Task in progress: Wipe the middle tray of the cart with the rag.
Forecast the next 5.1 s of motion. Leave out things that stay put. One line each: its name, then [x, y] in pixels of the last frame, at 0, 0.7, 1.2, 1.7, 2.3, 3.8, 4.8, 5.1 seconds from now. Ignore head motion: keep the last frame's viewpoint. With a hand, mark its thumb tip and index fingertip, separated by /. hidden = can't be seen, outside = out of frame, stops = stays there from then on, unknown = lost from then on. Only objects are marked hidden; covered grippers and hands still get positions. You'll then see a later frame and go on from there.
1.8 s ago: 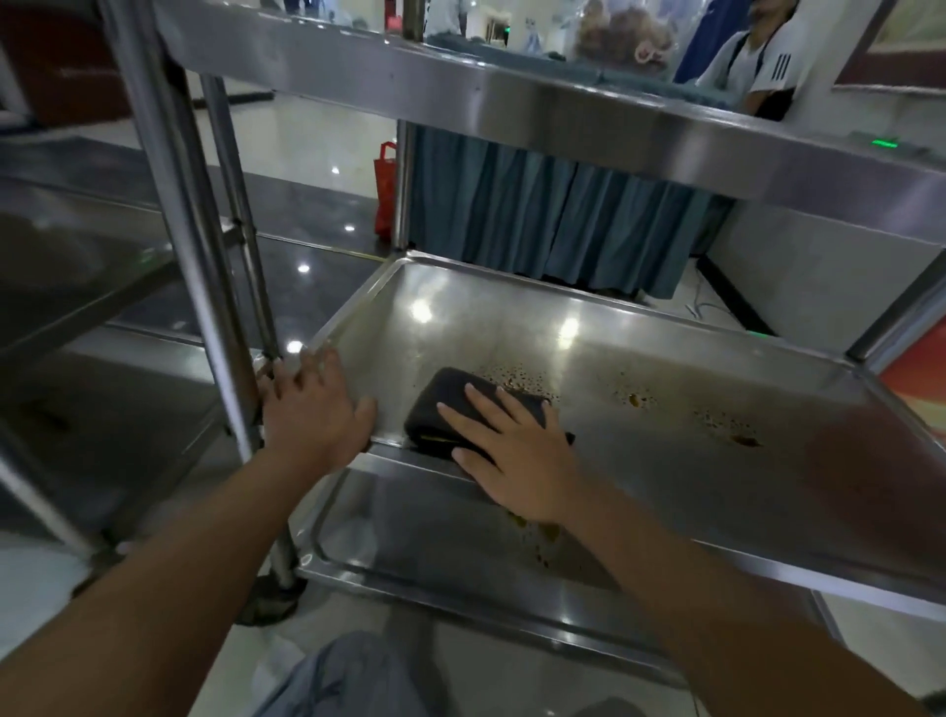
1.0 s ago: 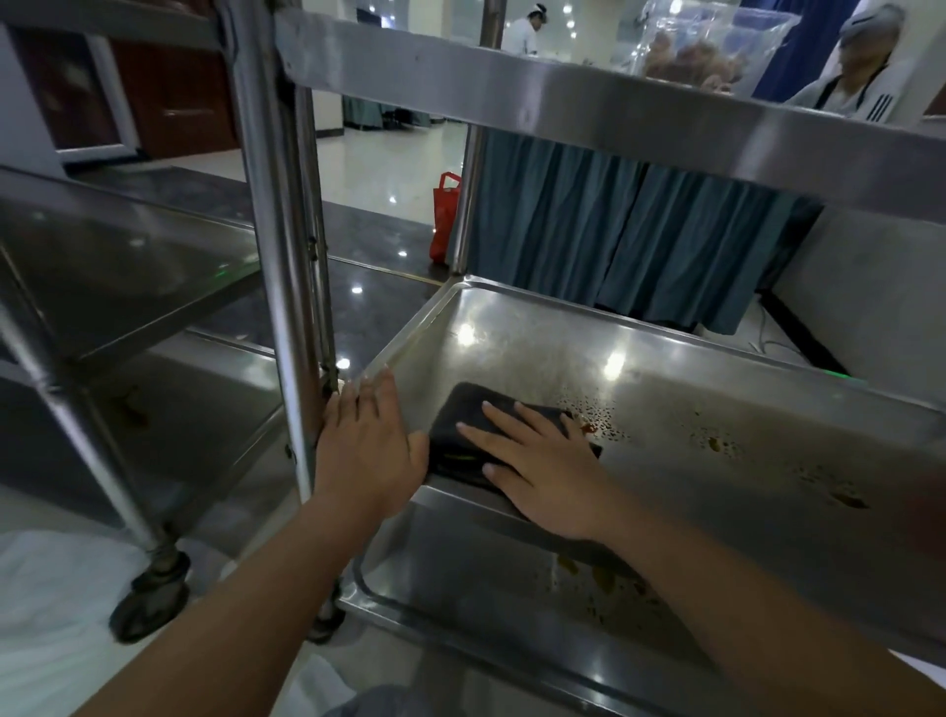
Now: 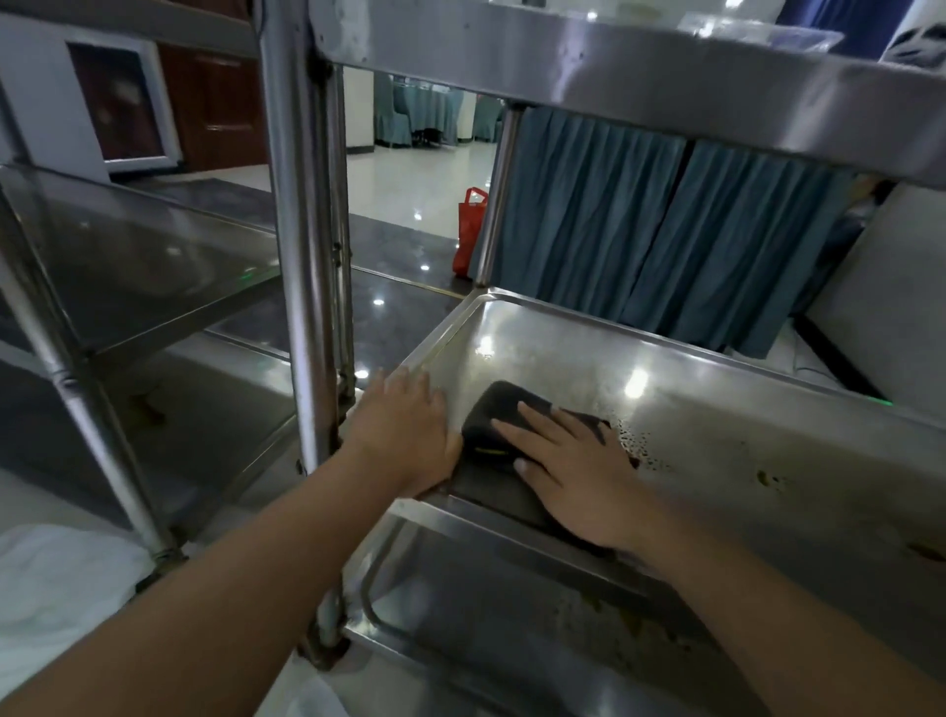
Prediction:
dark gray and yellow rag: [529, 435] [535, 332] [567, 425] [612, 417] [671, 381] [514, 413] [584, 487] [711, 477]
left hand: [461, 421]/[441, 382] [452, 412]/[449, 387] [487, 430]/[468, 382] [521, 428]/[507, 419] [606, 439]/[561, 407] [443, 407]/[429, 369] [455, 413]/[441, 410] [492, 430]/[480, 457]
right hand: [514, 454]/[494, 413] [519, 338]/[519, 315] [556, 453]/[533, 410] [590, 438]/[576, 398] [652, 390]/[647, 359] [486, 429]/[468, 391] [573, 512]/[536, 466] [687, 489]/[666, 442]

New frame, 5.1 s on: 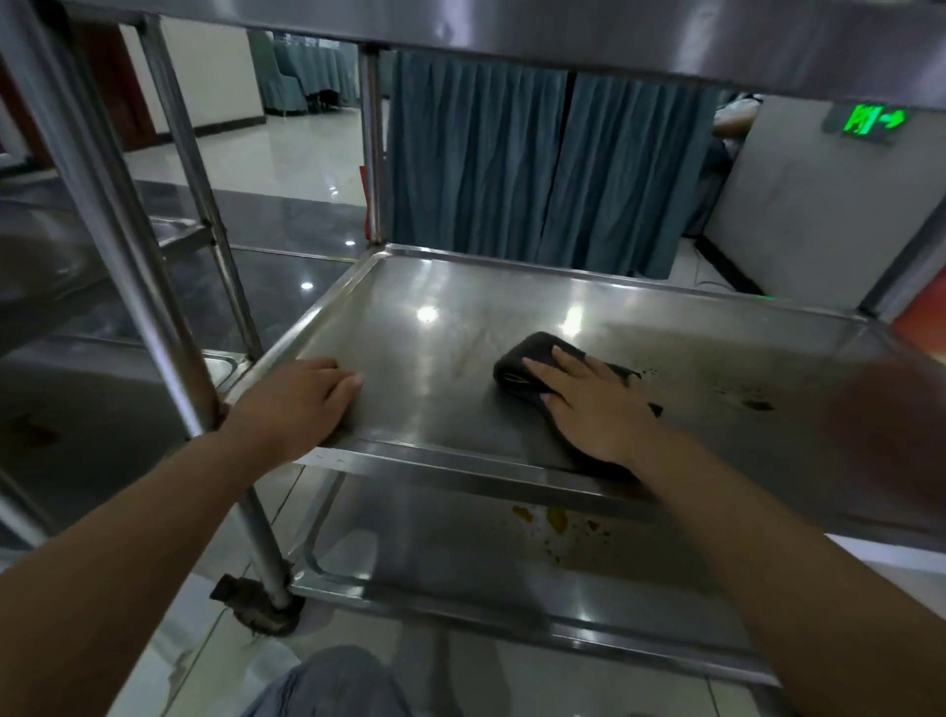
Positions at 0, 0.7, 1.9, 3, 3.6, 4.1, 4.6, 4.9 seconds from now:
dark gray and yellow rag: [562, 375] [633, 353] [658, 367] [717, 411] [710, 436] [711, 434] [688, 437] [677, 433]
left hand: [358, 370]/[357, 399] [556, 393]/[537, 379] [622, 390]/[595, 374] [640, 392]/[606, 386] [663, 386]/[646, 408] [699, 325]/[685, 343] [631, 376]/[647, 350] [613, 355]/[635, 354]
right hand: [542, 390]/[524, 354] [610, 368]/[600, 335] [625, 380]/[617, 346] [703, 401]/[685, 382] [672, 437]/[687, 383] [732, 401]/[716, 406] [691, 438]/[688, 392] [720, 412]/[702, 418]

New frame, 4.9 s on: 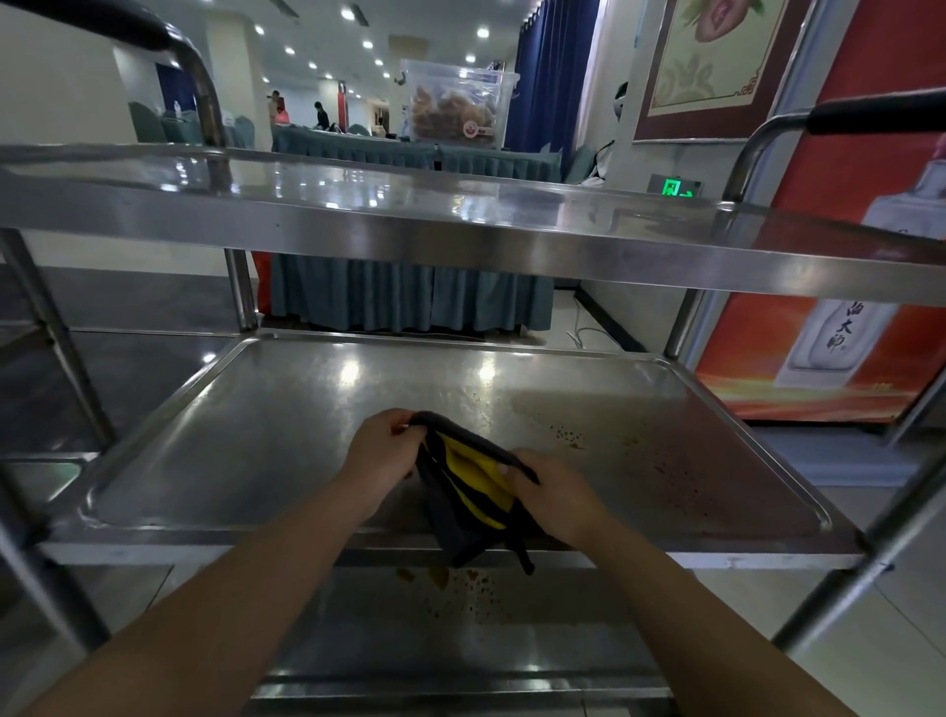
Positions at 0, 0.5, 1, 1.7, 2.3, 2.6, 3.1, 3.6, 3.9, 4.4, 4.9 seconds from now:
dark gray and yellow rag: [471, 486] [464, 460] [493, 471] [502, 480] [495, 481] [529, 473] [598, 499] [605, 487] [577, 423] [547, 409] [575, 400]
left hand: [417, 425]/[433, 423] [436, 432]/[423, 450] [440, 478]/[433, 445] [421, 482]/[451, 455] [411, 460]/[394, 431] [486, 402]/[489, 376] [583, 438]/[596, 424] [501, 467]/[486, 449] [498, 465]/[482, 441] [492, 465]/[463, 434] [494, 468]/[447, 448]
right hand: [500, 464]/[493, 470] [522, 390]/[514, 397] [567, 398]/[542, 386] [582, 526]/[573, 511] [548, 515]/[537, 476] [586, 495]/[576, 463] [640, 460]/[634, 421] [573, 494]/[557, 459] [536, 420]/[533, 397] [513, 406]/[508, 384] [544, 402]/[539, 381]

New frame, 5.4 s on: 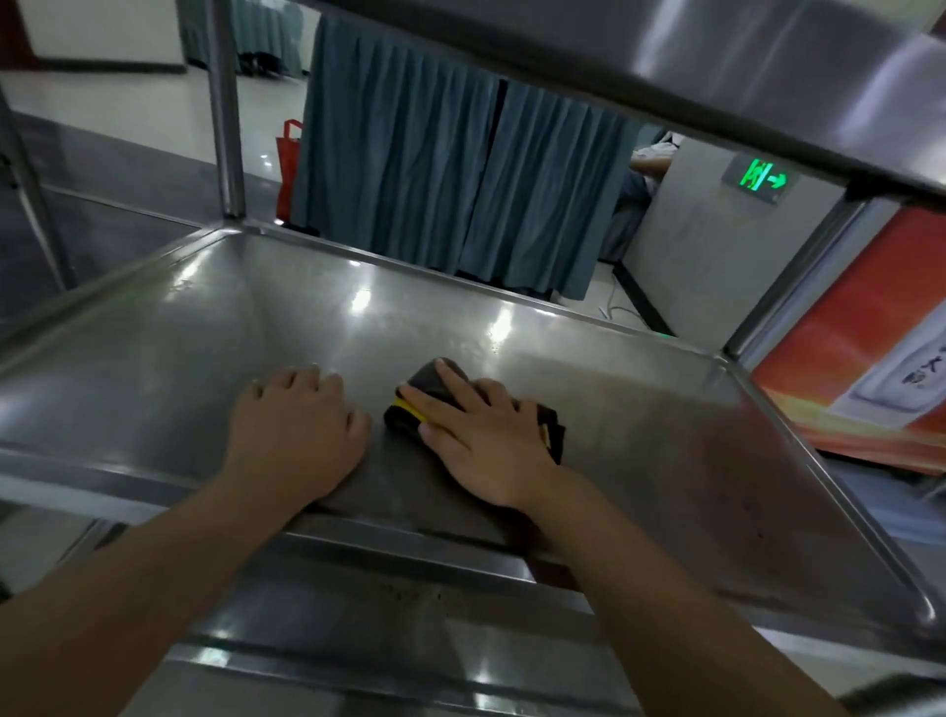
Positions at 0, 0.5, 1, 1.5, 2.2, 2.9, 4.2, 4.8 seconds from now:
dark gray and yellow rag: [467, 415] [579, 375] [707, 489] [736, 499] [719, 398] [679, 384] [450, 390] [565, 417]
left hand: [359, 406]/[333, 397] [356, 408]/[320, 379] [532, 466]/[502, 423] [602, 464]/[557, 418] [595, 452]/[558, 403] [580, 439]/[541, 402] [418, 435]/[392, 415] [316, 437]/[306, 411]
right hand: [422, 423]/[403, 381] [542, 367]/[546, 339] [678, 480]/[675, 434] [715, 504]/[699, 453] [686, 393]/[686, 365] [649, 379]/[648, 356] [410, 400]/[406, 356] [538, 421]/[540, 375]

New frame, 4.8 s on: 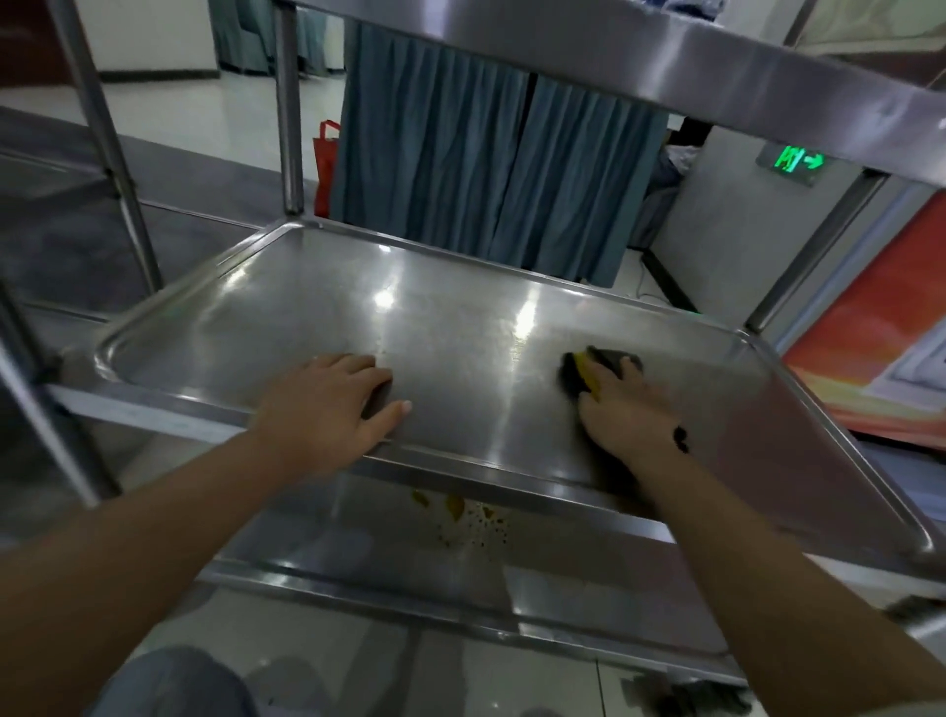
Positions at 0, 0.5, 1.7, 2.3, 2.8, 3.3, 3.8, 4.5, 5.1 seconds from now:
dark gray and yellow rag: [609, 387] [489, 502] [489, 529] [492, 524] [330, 525] [305, 516] [316, 467] [392, 497] [574, 551]
left hand: [407, 398]/[388, 380] [344, 476]/[355, 453] [319, 557]/[280, 503] [298, 546]/[244, 491] [295, 556]/[236, 492] [298, 554]/[201, 499] [304, 555]/[224, 500] [375, 556]/[306, 489] [416, 567]/[375, 493]
right hand: [585, 390]/[585, 350] [498, 546]/[457, 493] [465, 527]/[482, 503] [472, 524]/[484, 499] [316, 542]/[308, 509] [292, 528]/[279, 506] [295, 474]/[292, 449] [370, 509]/[370, 477] [554, 558]/[565, 525]

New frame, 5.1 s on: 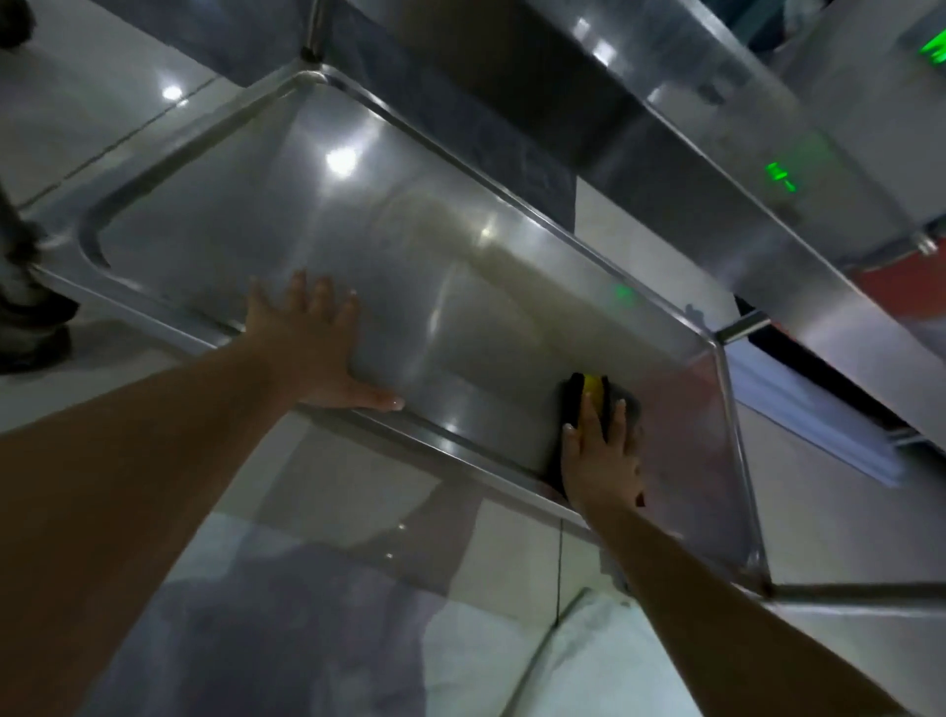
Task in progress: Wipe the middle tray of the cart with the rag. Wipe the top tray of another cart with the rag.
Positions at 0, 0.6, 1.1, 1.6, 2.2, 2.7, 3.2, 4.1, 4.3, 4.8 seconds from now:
dark gray and yellow rag: [599, 426] [729, 502] [509, 368] [630, 495] hidden hidden hidden outside outside outside
left hand: [404, 397]/[351, 284] [488, 410]/[457, 344] [495, 420]/[452, 345] [447, 548]/[421, 443] unknown
right hand: [572, 428]/[592, 393] [702, 490]/[724, 464] [481, 389]/[480, 340] [642, 517]/[614, 452] unknown

